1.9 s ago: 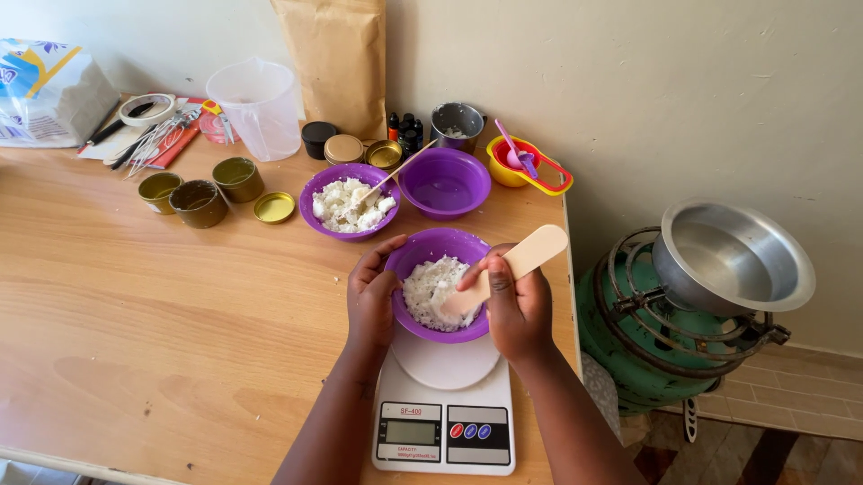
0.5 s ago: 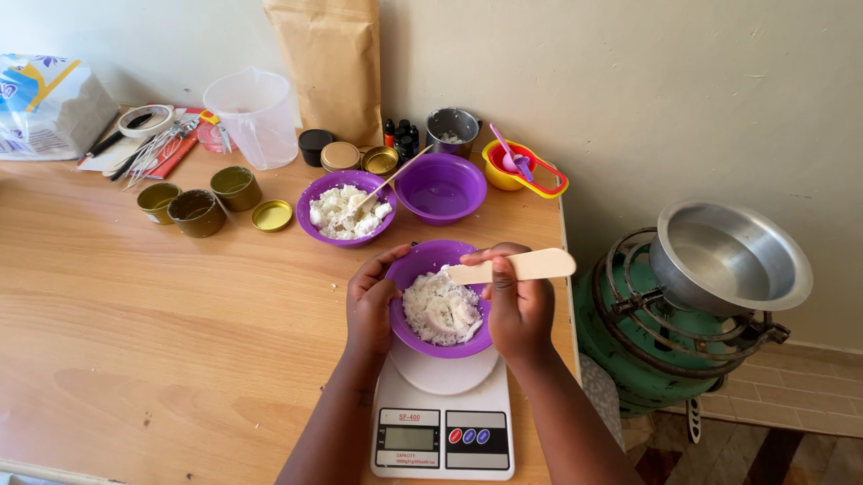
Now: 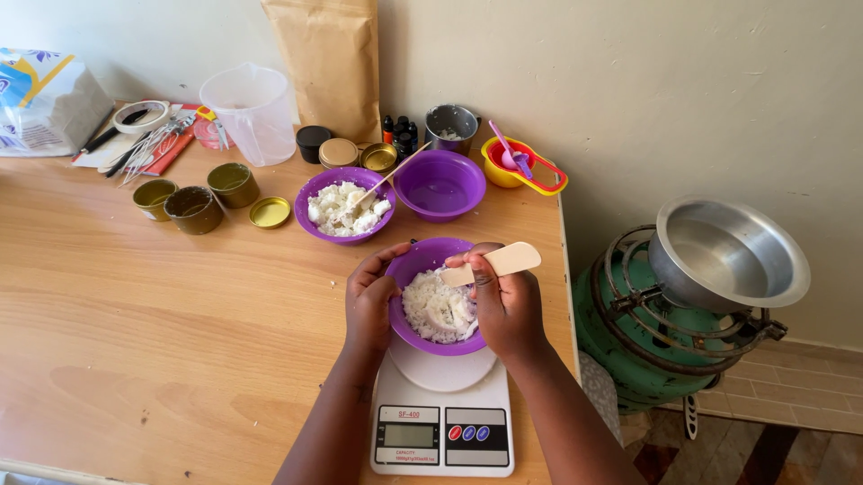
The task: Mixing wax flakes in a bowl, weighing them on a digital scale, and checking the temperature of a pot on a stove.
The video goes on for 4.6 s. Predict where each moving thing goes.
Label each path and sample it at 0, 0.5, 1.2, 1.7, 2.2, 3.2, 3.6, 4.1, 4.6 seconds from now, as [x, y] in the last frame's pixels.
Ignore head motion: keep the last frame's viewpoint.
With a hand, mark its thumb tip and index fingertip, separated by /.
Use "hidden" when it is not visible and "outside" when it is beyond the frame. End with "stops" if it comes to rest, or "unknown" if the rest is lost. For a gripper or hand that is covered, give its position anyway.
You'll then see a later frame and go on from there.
wide wooden spatula: [488, 267] [482, 263] [490, 250] [494, 261] [483, 265] [476, 266] [476, 267] [482, 288] [504, 275]
right hand: [478, 259]/[464, 269] [470, 257]/[457, 271] [481, 242]/[464, 264] [505, 254]/[492, 246] [494, 261]/[477, 257] [482, 256]/[466, 263] [484, 259]/[462, 268] [490, 274]/[464, 279] [515, 267]/[484, 275]

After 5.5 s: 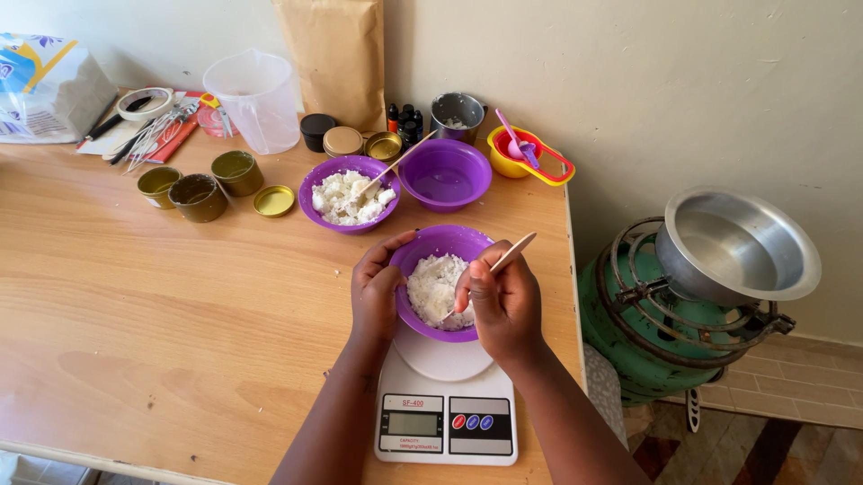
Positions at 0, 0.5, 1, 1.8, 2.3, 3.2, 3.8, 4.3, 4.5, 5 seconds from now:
wide wooden spatula: [488, 275] [476, 269] [481, 262] [502, 265] [488, 264] [516, 248] [520, 246] [504, 242] stops
right hand: [479, 261]/[475, 280] [461, 260]/[461, 278] [460, 254]/[464, 268] [486, 255]/[482, 266] [471, 263]/[463, 270] [511, 240]/[495, 244] [517, 238]/[495, 248] [503, 236]/[483, 243] [493, 243]/[480, 256] [514, 237]/[487, 247]

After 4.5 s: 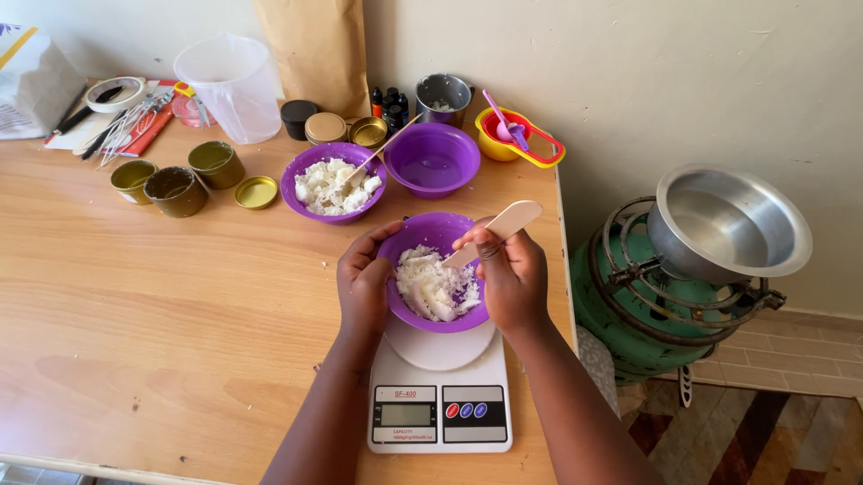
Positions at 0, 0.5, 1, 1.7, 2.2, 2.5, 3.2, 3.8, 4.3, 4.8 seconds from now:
wide wooden spatula: [491, 234] [491, 232] [514, 251] [505, 249] [511, 235] [509, 232] [432, 226] stops
purple bowl of fine wax flakes: [436, 271] [436, 273] [438, 273] [438, 275] [439, 278] [439, 278] [438, 279] [363, 268] [350, 263] [350, 263]
white digital kitchen scale: [440, 377] [440, 377] [440, 377] [440, 377] [440, 377] [440, 377] [439, 377] [366, 362] [347, 350] [347, 350]
digital probe thermometer: hidden hidden hidden hidden hidden hidden [518, 304] [518, 304] [501, 285] [589, 302]
black probe sheath with red clip: hidden hidden hidden hidden hidden hidden hidden [458, 257] [451, 252] [494, 287]
left hand: [390, 276]/[399, 226] [390, 276]/[401, 227] [392, 277]/[400, 228] [389, 278]/[399, 229] [386, 270]/[400, 230] [379, 258]/[389, 223] [363, 275]/[392, 280] [285, 260]/[304, 282] [258, 360]/[265, 330] [533, 315]/[539, 263]
right hand: [482, 230]/[469, 244] [503, 223]/[475, 234] [520, 235]/[499, 262] [505, 229]/[494, 249] [509, 221]/[492, 221] [497, 221]/[487, 215] [515, 304]/[492, 278] [451, 300]/[430, 275] [510, 292]/[519, 279] [612, 289]/[597, 281]

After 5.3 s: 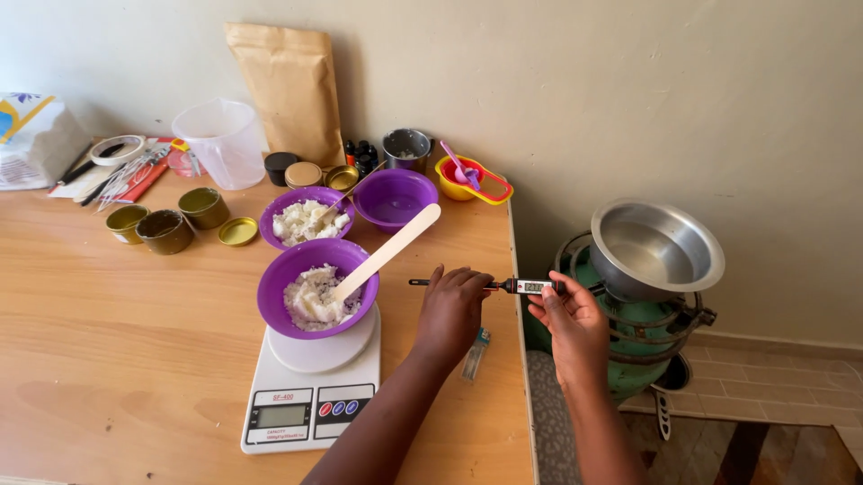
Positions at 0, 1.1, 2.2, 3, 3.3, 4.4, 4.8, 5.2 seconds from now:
digital probe thermometer: [525, 287] [593, 288] [582, 302] [686, 293] [762, 300] [711, 261] [708, 254] [704, 255]
black probe sheath with red clip: [453, 284] [430, 302] stops
clear lighter with blue top: [475, 356] [475, 356] [482, 335] [443, 327] stops
left hand: [488, 290]/[492, 279] [451, 318]/[466, 304] [473, 349]/[477, 339] [570, 261]/[572, 256] [586, 248]/[573, 242] [637, 261]/[592, 231] stops
right hand: [548, 290]/[552, 275] [627, 300]/[631, 287] [614, 317]/[608, 300] [720, 307]/[717, 298] [804, 315]/[803, 308] [745, 260]/[752, 259] [740, 252]/[749, 253] [730, 254]/[742, 253]

